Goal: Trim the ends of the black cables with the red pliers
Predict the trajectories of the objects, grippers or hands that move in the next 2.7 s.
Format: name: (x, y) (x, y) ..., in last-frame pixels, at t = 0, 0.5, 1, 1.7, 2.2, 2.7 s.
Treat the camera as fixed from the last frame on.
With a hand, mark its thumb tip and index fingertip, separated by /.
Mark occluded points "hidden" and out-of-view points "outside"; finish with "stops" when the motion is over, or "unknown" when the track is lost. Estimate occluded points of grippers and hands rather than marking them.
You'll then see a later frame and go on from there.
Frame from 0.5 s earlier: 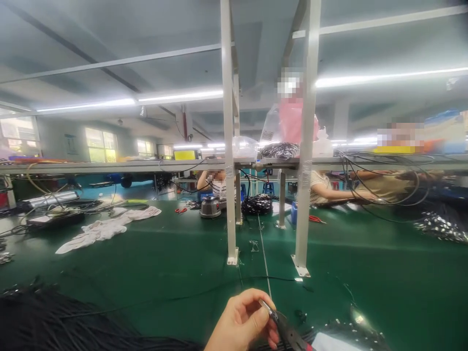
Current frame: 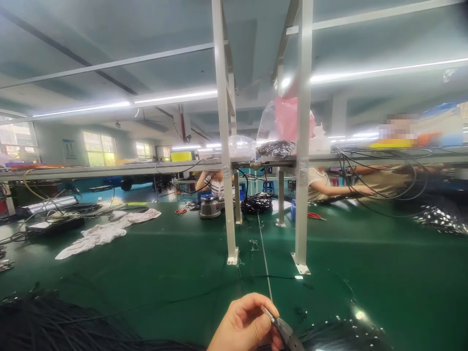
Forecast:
red-handled pliers: hidden (304, 331) (308, 333) (309, 346) (305, 339) (323, 324)
black cable with metal plug: (268, 313) (281, 318) (284, 324) (287, 330) (290, 323) (290, 317)
left hand: (275, 316)/(276, 320) (279, 304)/(283, 307) (281, 310)/(287, 318) (283, 316)/(292, 326) (280, 308)/(281, 309) (271, 300)/(265, 305)

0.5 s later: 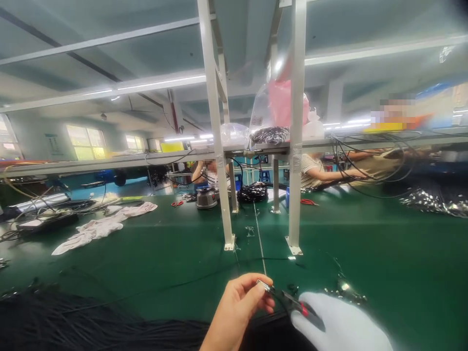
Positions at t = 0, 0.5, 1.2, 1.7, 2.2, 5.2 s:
red-handled pliers: (294, 303) (297, 305) (298, 316) (294, 310) (311, 297) hidden
black cable with metal plug: (272, 293) (275, 299) (277, 304) (280, 297) (281, 292) (249, 281)
left hand: (270, 282)/(274, 284) (272, 287)/(278, 293) (273, 292)/(281, 299) (271, 285)/(272, 286) (263, 279)/(257, 284) (304, 309)/(295, 295)
right hand: (299, 308)/(309, 324) (304, 305)/(310, 293) (299, 326)/(321, 348) (297, 311)/(313, 334) (320, 306)/(327, 301) (306, 294)/(295, 288)

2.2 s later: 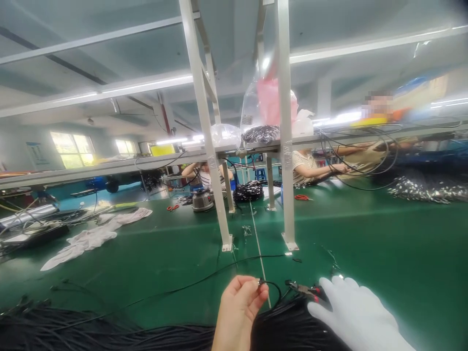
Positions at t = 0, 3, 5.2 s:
black cable with metal plug: (278, 291) (247, 282) (236, 269)
left hand: (260, 279)/(254, 284) (300, 305)/(292, 292) (290, 299)/(286, 302)
right hand: (318, 300)/(324, 294) (302, 290)/(291, 284) unknown

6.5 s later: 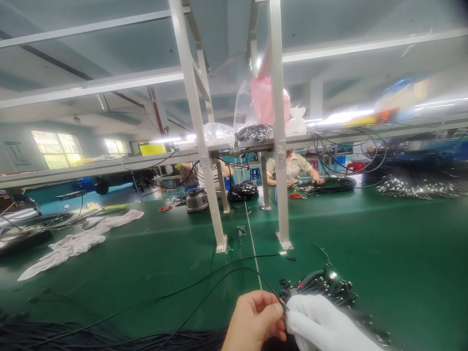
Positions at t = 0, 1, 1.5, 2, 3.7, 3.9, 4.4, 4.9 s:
black cable with metal plug: (228, 274) (226, 267) (223, 269) (215, 283) (215, 275) (214, 275) (214, 275) (214, 288)
left hand: (290, 306)/(280, 311) (269, 276)/(269, 296) (274, 285)/(271, 290) (284, 296)/(284, 299) (279, 296)/(280, 300) (282, 296)/(281, 301) (283, 301)/(284, 304) (280, 305)/(289, 308)
right hand: (281, 315)/(307, 337) (302, 301)/(297, 306) (300, 297)/(290, 290) (283, 297)/(281, 317) (276, 304)/(286, 324) (274, 307)/(285, 323) (277, 304)/(282, 325) (299, 300)/(298, 313)

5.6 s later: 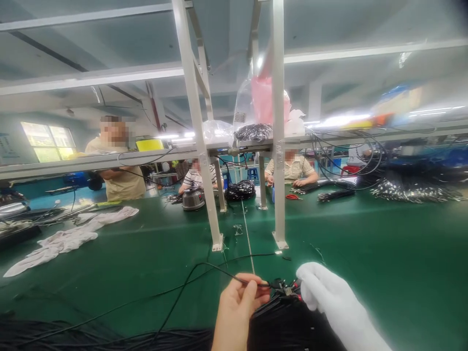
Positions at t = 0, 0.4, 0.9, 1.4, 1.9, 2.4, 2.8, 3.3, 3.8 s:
black cable with metal plug: (205, 263) (212, 276) (214, 303) (214, 301) (210, 269) (209, 269) (207, 280) (208, 290) (206, 274)
left hand: (259, 276)/(260, 282) (274, 289)/(279, 297) (274, 295)/(290, 299) (278, 291)/(285, 295) (269, 281)/(269, 281) (272, 284)/(270, 280) (276, 287)/(275, 287) (280, 293)/(283, 294) (275, 288)/(274, 288)
right hand: (301, 271)/(302, 290) (287, 295)/(279, 301) (287, 291)/(284, 302) (297, 268)/(294, 279) (312, 258)/(307, 251) (290, 289)/(283, 294) (293, 289)/(286, 281) (292, 290)/(290, 306) (304, 268)/(305, 283)

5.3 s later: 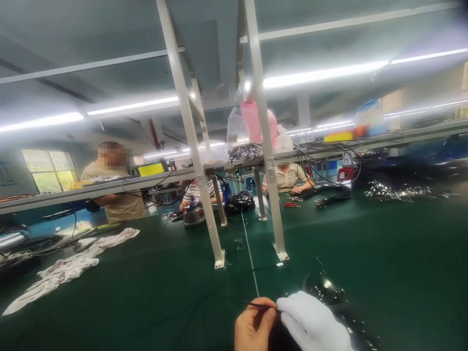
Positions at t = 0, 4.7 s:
black cable with metal plug: (249, 304) (240, 315)
left hand: (276, 309)/(277, 310) (269, 318)/(283, 318)

